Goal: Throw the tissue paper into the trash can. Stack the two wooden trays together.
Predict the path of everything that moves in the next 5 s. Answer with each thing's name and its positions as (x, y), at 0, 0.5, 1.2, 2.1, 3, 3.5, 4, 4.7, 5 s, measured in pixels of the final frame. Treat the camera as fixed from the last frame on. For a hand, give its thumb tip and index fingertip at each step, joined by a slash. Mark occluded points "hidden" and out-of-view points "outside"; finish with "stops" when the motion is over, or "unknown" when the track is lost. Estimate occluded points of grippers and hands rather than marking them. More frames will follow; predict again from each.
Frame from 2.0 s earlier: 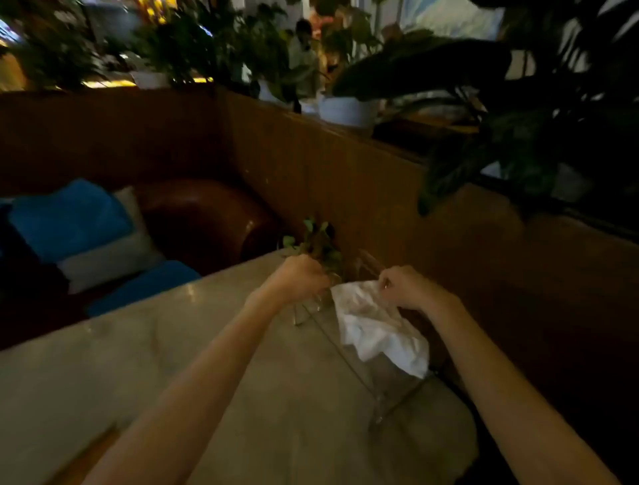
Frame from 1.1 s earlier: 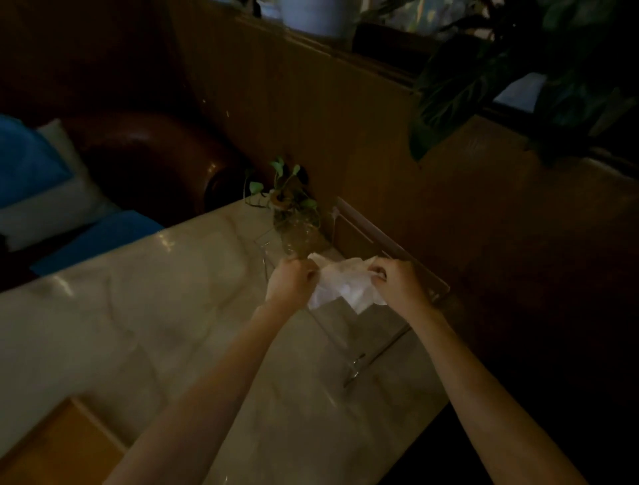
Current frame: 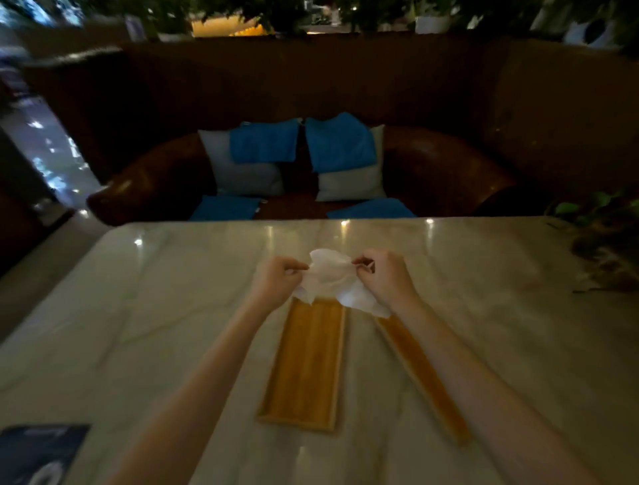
white tissue paper: (332, 280) (127, 345) outside outside outside outside outside hidden hidden
left hand: (299, 272)/(307, 265) (59, 376)/(89, 371) outside outside outside outside (173, 369)/(170, 340) (285, 369)/(276, 345) (278, 372)/(276, 358)
right hand: (357, 264)/(352, 262) (135, 336)/(135, 330) outside outside outside outside (205, 394)/(219, 363) (331, 381)/(349, 362) (335, 381)/(345, 367)

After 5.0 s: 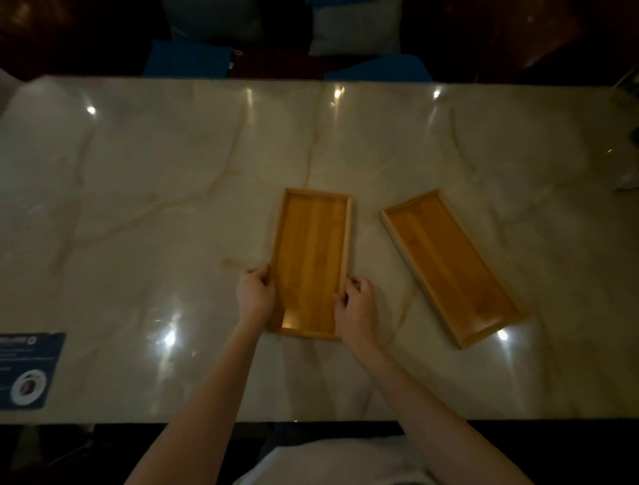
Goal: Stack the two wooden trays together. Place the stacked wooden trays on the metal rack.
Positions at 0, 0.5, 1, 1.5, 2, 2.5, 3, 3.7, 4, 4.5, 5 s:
rectangular wooden tray: (312, 262) (390, 248) (471, 261) (463, 259) (460, 257) (438, 242) (443, 232) (437, 238) (437, 242) (437, 241) (431, 240)
rectangular wooden tray: (451, 267) (451, 267) (451, 267) (451, 267) (443, 267) (424, 253) (429, 244) stops
left hand: (270, 281)/(267, 265) (357, 274)/(343, 257) (446, 293)/(429, 274) (441, 289)/(420, 275) (432, 290)/(429, 285) (400, 265)/(397, 259) (420, 285)/(416, 275) (412, 316)/(405, 305) (412, 315)/(403, 307) (419, 311)/(401, 311) (391, 264)/(381, 252)
right hand: (336, 291)/(347, 275) (424, 264)/(422, 249) (504, 274)/(500, 259) (498, 266)/(492, 251) (503, 263)/(495, 265) (479, 261)/(469, 268) (476, 281)/(462, 277) (478, 306)/(471, 298) (478, 308)/(473, 305) (475, 308)/(473, 308) (486, 256)/(476, 246)

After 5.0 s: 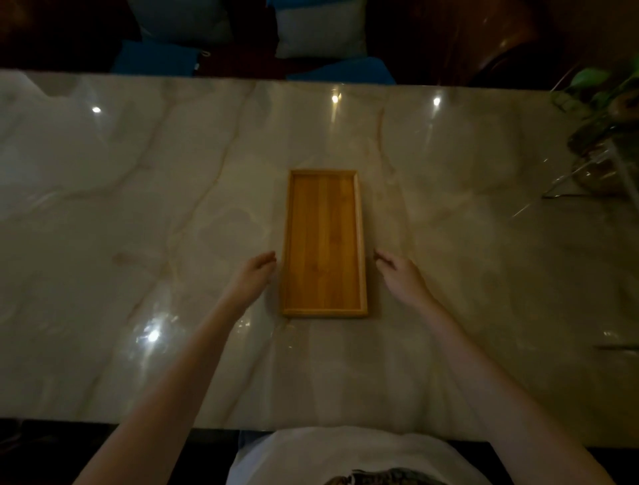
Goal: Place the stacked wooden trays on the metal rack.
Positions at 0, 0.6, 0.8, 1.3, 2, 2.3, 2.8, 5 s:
rectangular wooden tray: (324, 242) (323, 242) (323, 243) (324, 241) (323, 241) (346, 228) (563, 166) hidden
rectangular wooden tray: (324, 246) (323, 245) (324, 246) (324, 244) (322, 246) (346, 236) (559, 179) hidden
left hand: (275, 265)/(274, 253) (284, 231)/(306, 232) (282, 235)/(298, 236) (286, 253)/(296, 257) (284, 246)/(286, 246) (305, 232)/(305, 234) (509, 167)/(494, 169) unknown
right hand: (377, 261)/(375, 250) (365, 229)/(360, 230) (361, 234)/(360, 234) (361, 257)/(354, 266) (360, 259)/(347, 254) (389, 236)/(378, 236) outside/(631, 178) outside

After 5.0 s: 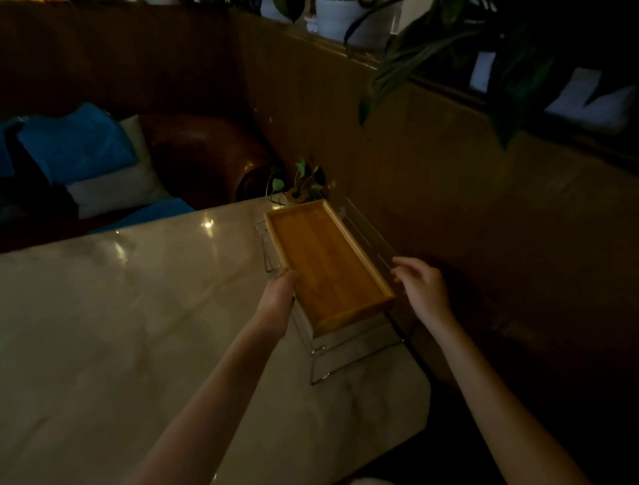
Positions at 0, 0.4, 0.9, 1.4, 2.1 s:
rectangular wooden tray: hidden (325, 263) (329, 260) (348, 254) (349, 253)
rectangular wooden tray: hidden (324, 271) (328, 268) (347, 262) (349, 261)
right hand: (399, 267)/(394, 257) (414, 310)/(411, 318) (407, 310)/(403, 309) (408, 309)/(404, 311) (409, 309)/(406, 316)

